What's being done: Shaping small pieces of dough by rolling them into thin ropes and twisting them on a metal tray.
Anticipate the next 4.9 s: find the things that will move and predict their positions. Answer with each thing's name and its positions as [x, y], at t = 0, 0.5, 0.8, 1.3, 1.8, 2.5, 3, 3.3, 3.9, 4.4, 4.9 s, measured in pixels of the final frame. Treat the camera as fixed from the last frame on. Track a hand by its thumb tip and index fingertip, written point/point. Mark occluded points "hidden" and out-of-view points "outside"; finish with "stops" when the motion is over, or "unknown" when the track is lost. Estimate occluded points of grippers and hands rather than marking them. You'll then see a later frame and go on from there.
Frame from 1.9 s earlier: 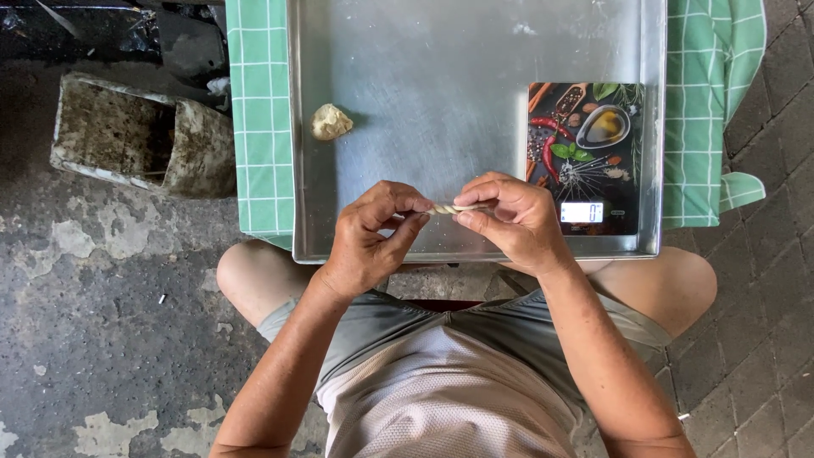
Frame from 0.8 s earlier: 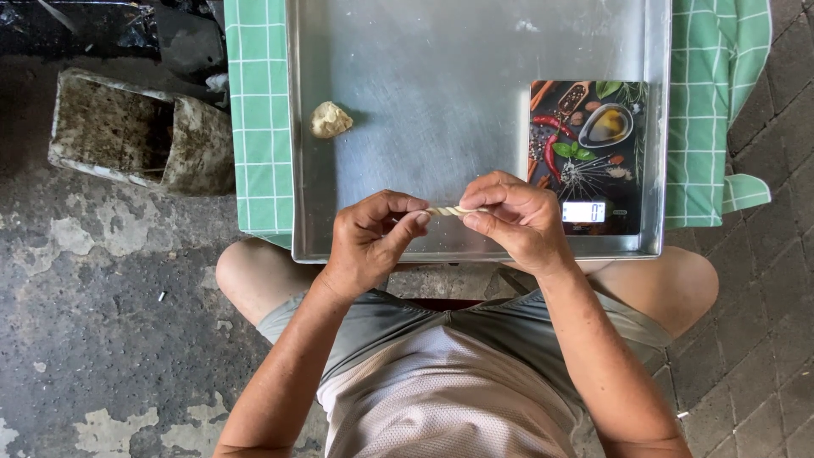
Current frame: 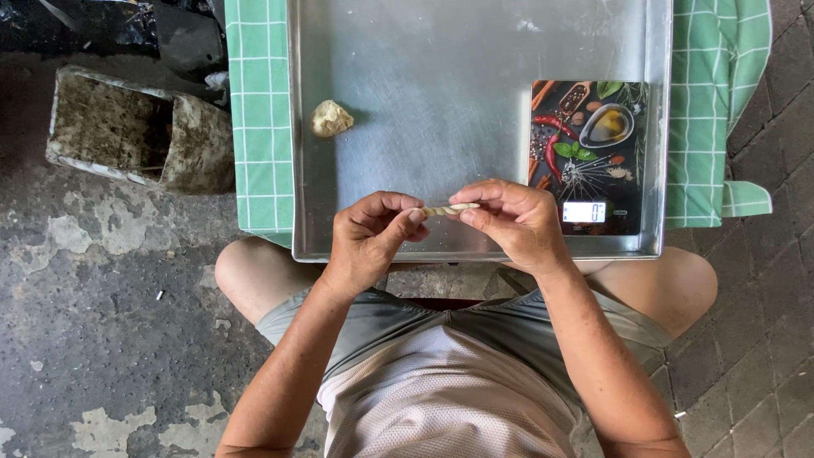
left hand: [419, 211]/[422, 205] [423, 221]/[425, 208] [417, 211]/[419, 201] [418, 211]/[421, 205] [412, 208]/[414, 209] [407, 206]/[415, 222] [411, 207]/[416, 224] [411, 204]/[417, 219] [412, 217]/[415, 210] [408, 213]/[408, 205] [404, 210]/[407, 213]
right hand: [462, 215]/[459, 199] [461, 214]/[464, 202] [463, 214]/[464, 206] [463, 216]/[460, 209] [460, 217]/[457, 207] [463, 215]/[457, 210] [467, 219]/[458, 219] [454, 225]/[456, 213] stops

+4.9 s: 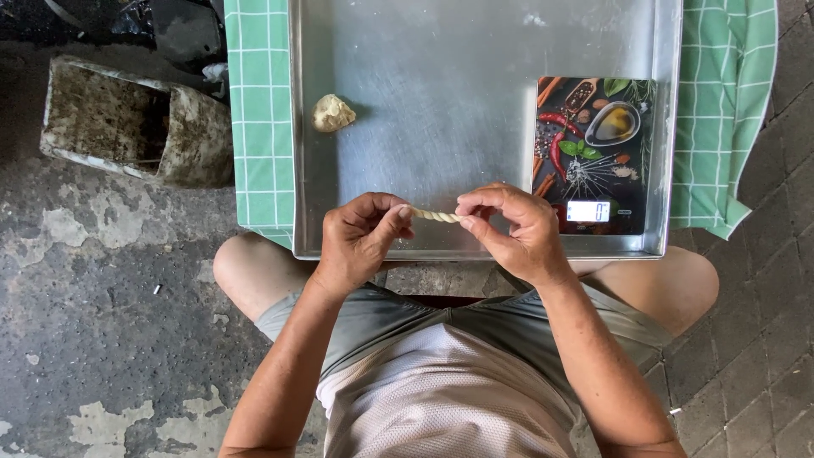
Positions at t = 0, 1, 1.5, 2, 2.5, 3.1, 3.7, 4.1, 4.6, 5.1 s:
twisted dough rope: [435, 216] [437, 229] [439, 225] [438, 226] [435, 226] [441, 229] [442, 226] [447, 220] [530, 166] outside
left hand: [407, 208]/[409, 211] [451, 238]/[450, 222] [443, 232]/[441, 222] [441, 231]/[439, 221] [441, 231]/[440, 223] [445, 233]/[445, 223] [443, 231]/[442, 224] [444, 226]/[446, 228] [454, 210]/[456, 194] [558, 49]/[563, 42]
right hand: [461, 219]/[460, 207] [460, 221]/[453, 215] [460, 222]/[459, 207] [449, 236]/[448, 220] [456, 228]/[450, 225] [458, 232]/[458, 222] [456, 228]/[453, 227] [456, 237]/[451, 216] [507, 195]/[504, 189] [627, 51]/[627, 39]

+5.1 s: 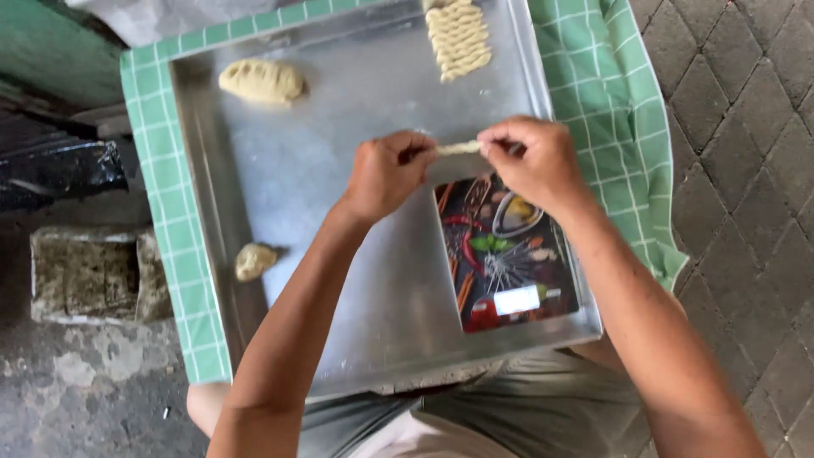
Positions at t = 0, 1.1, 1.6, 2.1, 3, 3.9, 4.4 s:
twisted dough rope: [458, 149] [440, 83] stops
small round dough lump: [254, 261] [254, 261] [254, 261] [234, 267] [242, 254] [252, 252] [249, 260]
tiny dough piece: hidden hidden hidden hidden hidden [453, 278] [473, 255]
left hand: [428, 155]/[431, 148] [300, 208]/[301, 202] [168, 323]/[153, 320] [234, 285]/[233, 275] [253, 273]/[239, 242] [249, 262]/[251, 244] [239, 268]/[249, 251]
right hand: [486, 146]/[480, 138] [462, 193]/[458, 197] [309, 372]/[296, 383] [271, 289]/[252, 277] [270, 262]/[263, 269] [461, 278]/[455, 269] [500, 241]/[494, 230]

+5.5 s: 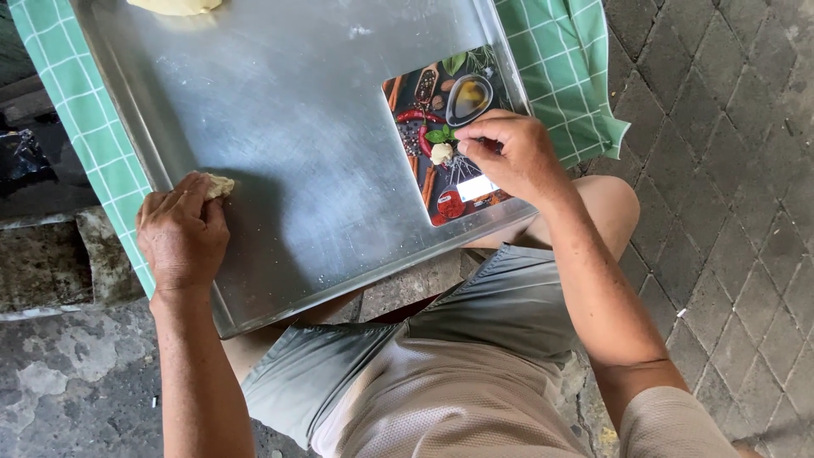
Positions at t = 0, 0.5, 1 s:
tiny dough piece: [441, 154] [424, 168] [414, 215]
left hand: [204, 200]/[208, 178] [330, 219]/[337, 222] [395, 220]/[397, 211]
right hand: [461, 145]/[456, 133] [427, 173]/[424, 163] [400, 229]/[397, 208]

